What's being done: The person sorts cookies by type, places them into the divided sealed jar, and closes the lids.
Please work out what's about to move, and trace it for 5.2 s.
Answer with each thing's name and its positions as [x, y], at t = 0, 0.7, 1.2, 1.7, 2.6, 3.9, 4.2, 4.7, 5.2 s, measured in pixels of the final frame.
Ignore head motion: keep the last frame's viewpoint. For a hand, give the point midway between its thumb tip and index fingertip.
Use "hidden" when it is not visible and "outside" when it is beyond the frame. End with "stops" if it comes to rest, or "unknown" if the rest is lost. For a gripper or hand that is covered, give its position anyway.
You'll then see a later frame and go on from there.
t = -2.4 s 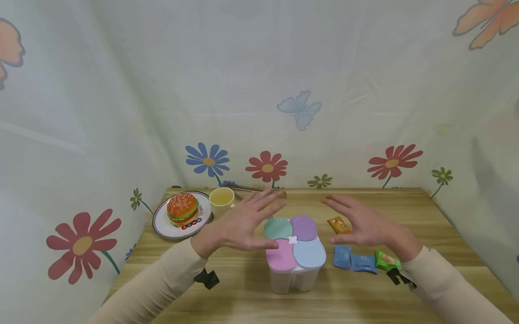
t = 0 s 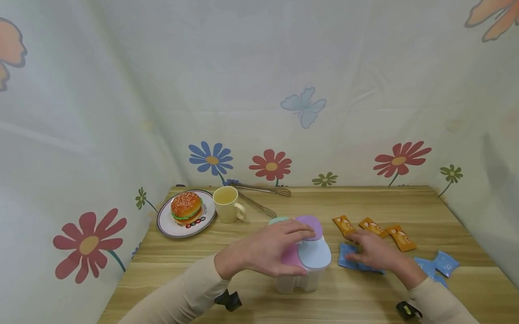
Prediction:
light blue jar lid: [315, 255] [315, 255] [315, 255] [317, 257] [318, 255] [319, 250] [319, 247] [318, 244] [317, 242]
blue cookie packet: [347, 257] [347, 257] [347, 257] [347, 258] [346, 258] [346, 244] [345, 241] [344, 238] [344, 237]
left hand: [305, 253] [309, 258] [312, 262] [313, 264] [312, 261] [314, 254] [313, 251] [313, 246] [312, 243]
right hand: [337, 245] [337, 249] [337, 250] [337, 252] [337, 251] [339, 238] stops

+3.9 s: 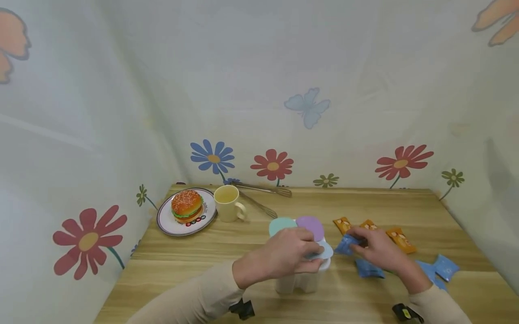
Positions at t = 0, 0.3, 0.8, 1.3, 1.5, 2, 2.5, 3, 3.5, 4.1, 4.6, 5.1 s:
light blue jar lid: [320, 252] [321, 249] [320, 246] [319, 244] [318, 243] [315, 239] [313, 236] [311, 234] stops
blue cookie packet: [347, 246] [346, 242] [346, 240] [345, 239] [344, 238] [340, 239] [335, 242] [329, 242] [321, 243] [319, 245] [318, 248] hidden
left hand: [316, 255] [315, 253] [315, 248] [313, 245] [311, 243] [305, 242] [302, 239] stops
right hand: [340, 239] [340, 237] [340, 235] [340, 236] [341, 235] [336, 237] [333, 241] [327, 240] [321, 240] [319, 242] stops

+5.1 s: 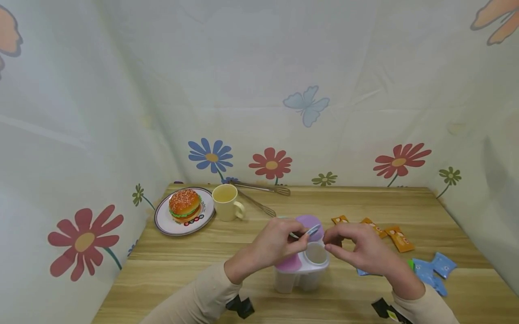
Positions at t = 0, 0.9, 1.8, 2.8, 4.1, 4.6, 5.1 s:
blue cookie packet: [365, 272] [365, 272] [365, 272] [365, 272] [365, 266] [363, 263] [365, 259]
right hand: [319, 244] [330, 238] [341, 242] [354, 263] [355, 265] [352, 263] [353, 260]

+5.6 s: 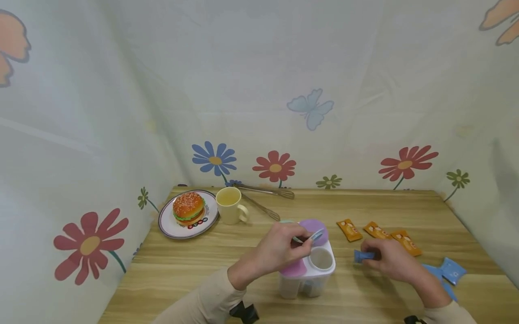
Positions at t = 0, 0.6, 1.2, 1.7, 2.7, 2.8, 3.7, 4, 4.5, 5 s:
blue cookie packet: [365, 257] [361, 248] [357, 245] [353, 242] [349, 238] [348, 237] [339, 244] [335, 245] [329, 246] [326, 249]
right hand: [353, 256] [349, 248] [346, 243] [345, 240] [341, 237] [340, 237] [331, 243] [328, 244] [324, 245] [321, 248]

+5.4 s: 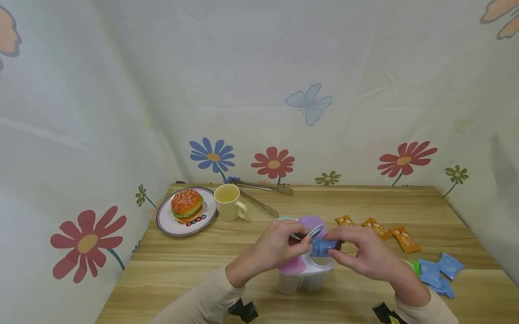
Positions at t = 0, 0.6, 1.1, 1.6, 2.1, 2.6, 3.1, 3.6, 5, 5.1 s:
blue cookie packet: [324, 248] [321, 250] [320, 258] [319, 259] hidden hidden hidden hidden hidden hidden
right hand: [319, 246] [318, 248] [318, 248] [318, 255] [317, 260] [323, 250] [338, 239] [349, 234] [382, 234] [384, 236]

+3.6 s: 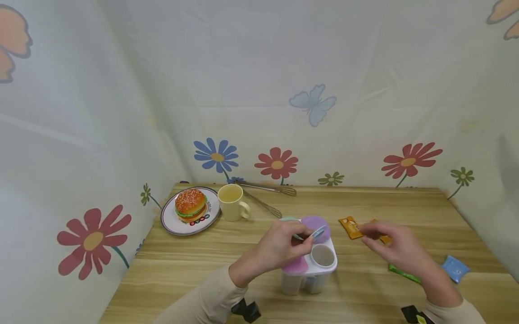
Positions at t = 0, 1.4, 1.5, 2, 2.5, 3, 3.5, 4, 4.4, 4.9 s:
right hand: [352, 234] [386, 236] [388, 237] [402, 246] [412, 257] [414, 263] [414, 265] [420, 267] [421, 266] [423, 259]

